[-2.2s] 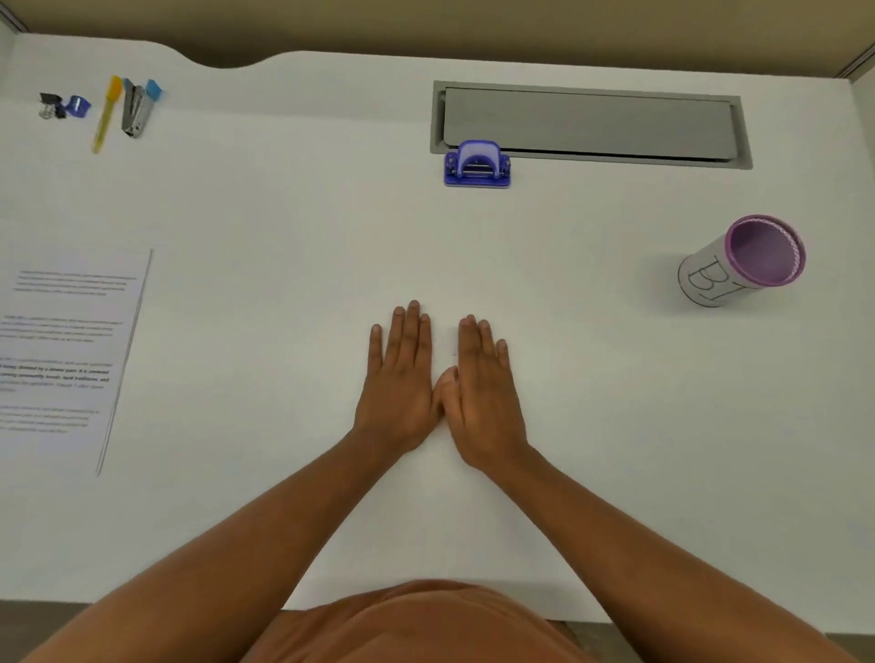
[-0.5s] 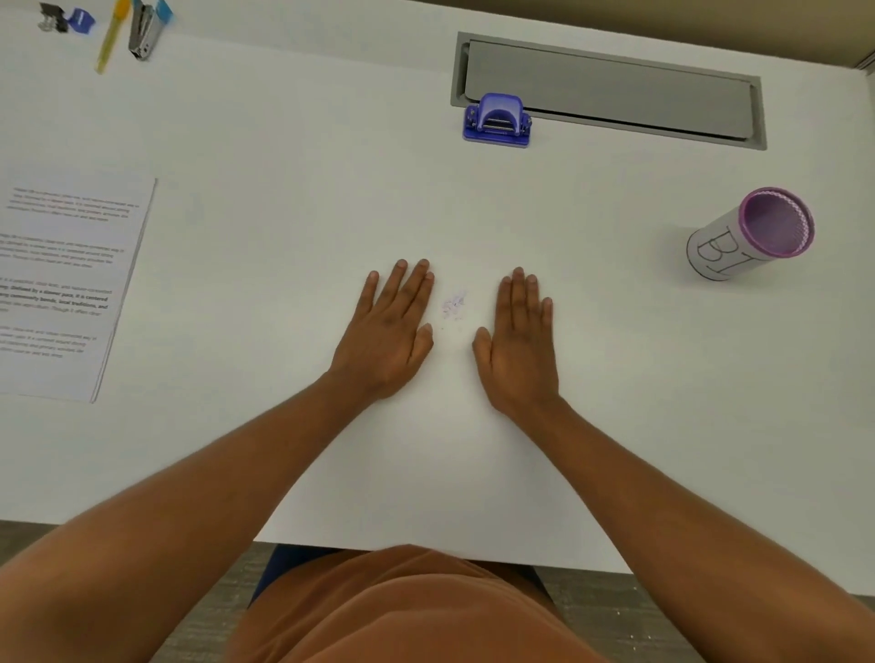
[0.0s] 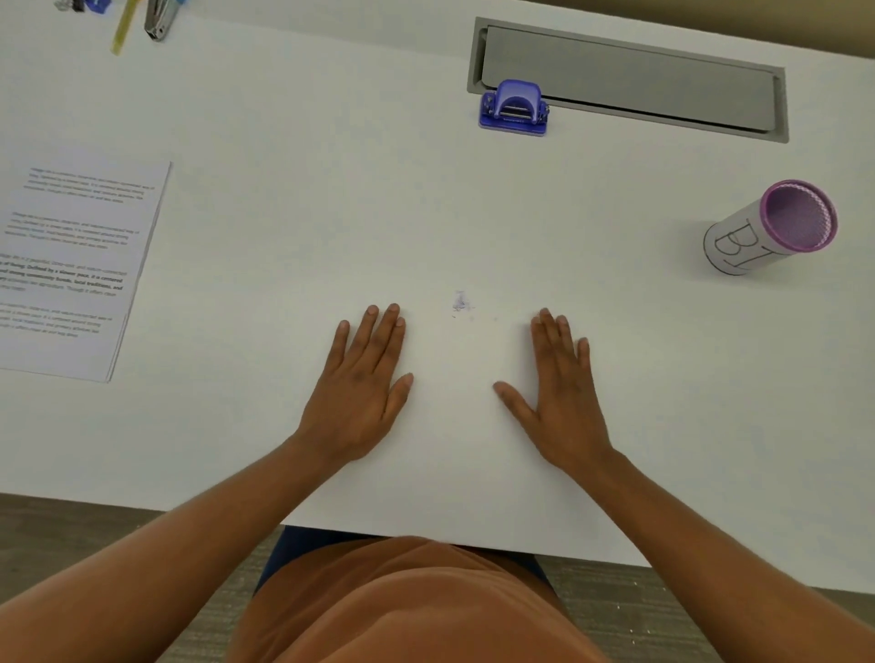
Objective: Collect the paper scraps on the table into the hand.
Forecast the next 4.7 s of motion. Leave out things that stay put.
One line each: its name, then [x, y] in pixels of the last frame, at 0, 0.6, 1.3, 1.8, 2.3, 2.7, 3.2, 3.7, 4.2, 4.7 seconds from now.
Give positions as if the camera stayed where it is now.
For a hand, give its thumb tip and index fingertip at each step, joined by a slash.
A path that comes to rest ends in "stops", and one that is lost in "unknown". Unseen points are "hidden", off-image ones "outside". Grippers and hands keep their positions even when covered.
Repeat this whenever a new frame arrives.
small white paper scraps: [461, 302] [461, 302] [461, 302] [484, 321] [466, 321] [451, 321] [432, 322] [397, 284] [406, 300] [413, 313]
left hand: [403, 372]/[395, 318] [435, 324]/[425, 274] [436, 326]/[442, 279] [389, 274]/[419, 261] [399, 259]/[439, 256] [424, 261]/[470, 264] [428, 255]/[476, 260] [386, 217]/[431, 215] [401, 234]/[444, 232] [415, 252]/[458, 252]
right hand: [509, 376]/[544, 321] [501, 326]/[524, 275] [511, 307]/[503, 281] [493, 344]/[476, 320] [484, 334]/[475, 333] [416, 315]/[413, 304] [419, 297]/[424, 280] [449, 311]/[453, 281] [517, 345]/[515, 314] [480, 369]/[480, 344]

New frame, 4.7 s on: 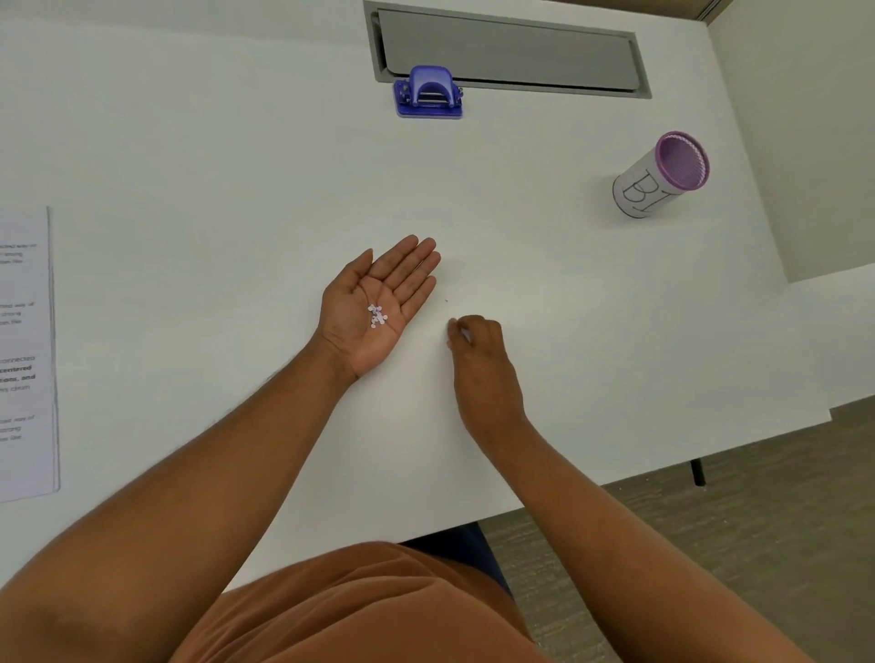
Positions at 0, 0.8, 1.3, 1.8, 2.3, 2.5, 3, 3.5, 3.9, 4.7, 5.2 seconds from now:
small white paper scraps: [377, 316] [407, 327] [407, 322] [371, 329] [384, 345] [386, 348] [397, 350] [427, 343] [401, 342] [383, 365] [388, 366]
left hand: [380, 256]/[421, 247] [412, 269]/[453, 261] [410, 266]/[449, 254] [363, 273]/[398, 249] [369, 290]/[399, 261] [368, 294]/[399, 263] [379, 299]/[405, 269] [409, 294]/[438, 264] [381, 291]/[409, 258] [361, 317]/[387, 281] [366, 318]/[393, 284]
right hand: [467, 352]/[459, 330] [418, 320]/[419, 309] [454, 295]/[448, 284] [440, 313]/[438, 314] [472, 339]/[452, 317] [455, 345]/[445, 348] [456, 330]/[442, 328] [441, 326]/[433, 318] [477, 299]/[473, 287] [457, 335]/[444, 316] [455, 328]/[453, 329]

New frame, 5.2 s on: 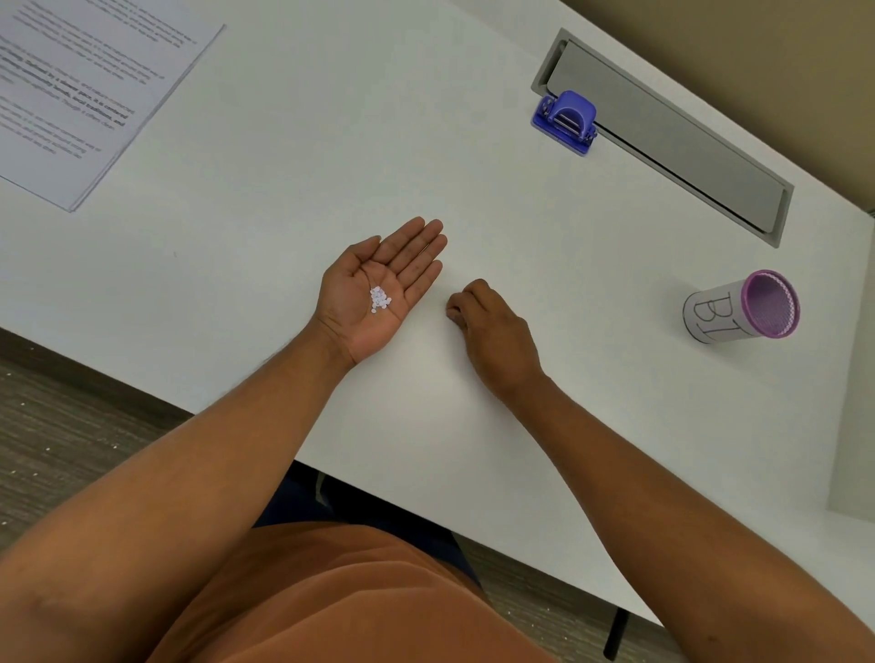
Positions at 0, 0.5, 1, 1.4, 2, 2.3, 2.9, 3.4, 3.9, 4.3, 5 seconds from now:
small white paper scraps: [379, 298] [415, 306] [418, 294] [362, 270] [359, 266] [382, 265] [398, 267] [423, 291] [402, 268] [388, 255] [398, 261]
left hand: [387, 245]/[429, 232] [424, 253]/[465, 242] [427, 240]/[469, 227] [367, 215]/[408, 196] [375, 213]/[419, 201] [405, 214]/[450, 210] [427, 224]/[470, 225] [452, 260]/[495, 267] [431, 228]/[474, 228] [417, 212]/[459, 212] [424, 215]/[468, 216]
right hand: [459, 312]/[457, 313] [450, 300]/[433, 301] [469, 273]/[453, 261] [490, 315]/[485, 307] [505, 323]/[508, 304] [480, 326]/[501, 304] [488, 312]/[498, 307] [421, 294]/[430, 288] [495, 318]/[499, 311] [484, 314]/[486, 312] [493, 314]/[484, 319]

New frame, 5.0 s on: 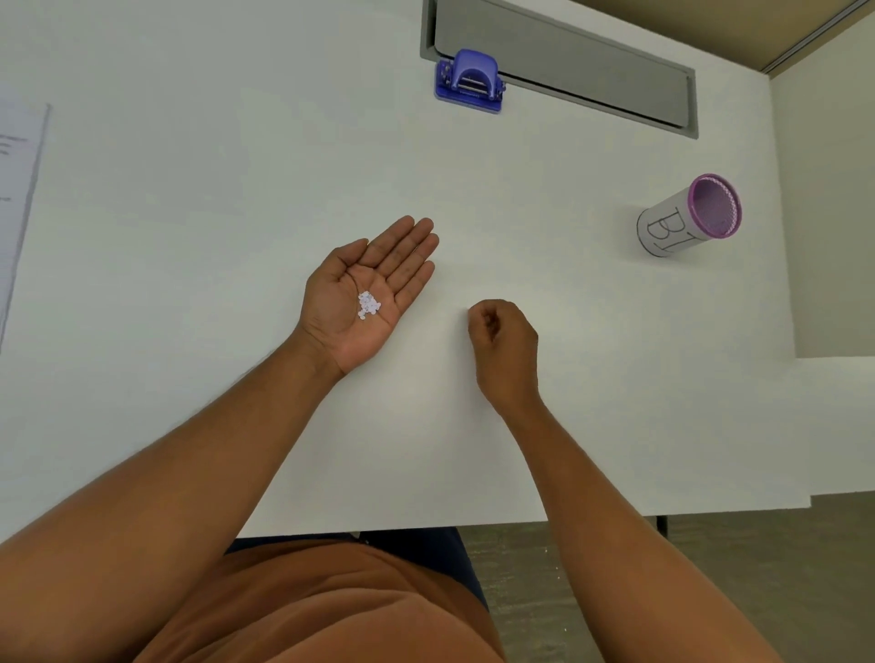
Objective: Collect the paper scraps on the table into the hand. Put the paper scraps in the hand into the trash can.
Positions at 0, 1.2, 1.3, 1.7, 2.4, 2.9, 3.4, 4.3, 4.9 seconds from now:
small white paper scraps: [368, 303] [366, 316] [368, 322] [376, 332] [473, 307] [674, 218] [706, 177] hidden hidden
left hand: [376, 247]/[419, 231] [358, 260]/[393, 224] [361, 267]/[393, 231] [363, 279]/[400, 243] [468, 252]/[508, 223] [684, 161]/[741, 145] [732, 118]/[761, 119] [759, 111]/[766, 113] [760, 108]/[765, 104]
right hand: [477, 315]/[470, 322] [494, 330]/[487, 324] [483, 329]/[475, 319] [478, 322]/[472, 321] [558, 304]/[551, 320] [778, 198]/[761, 207] [750, 196]/[739, 198] [727, 222]/[748, 185] [725, 221]/[737, 190]

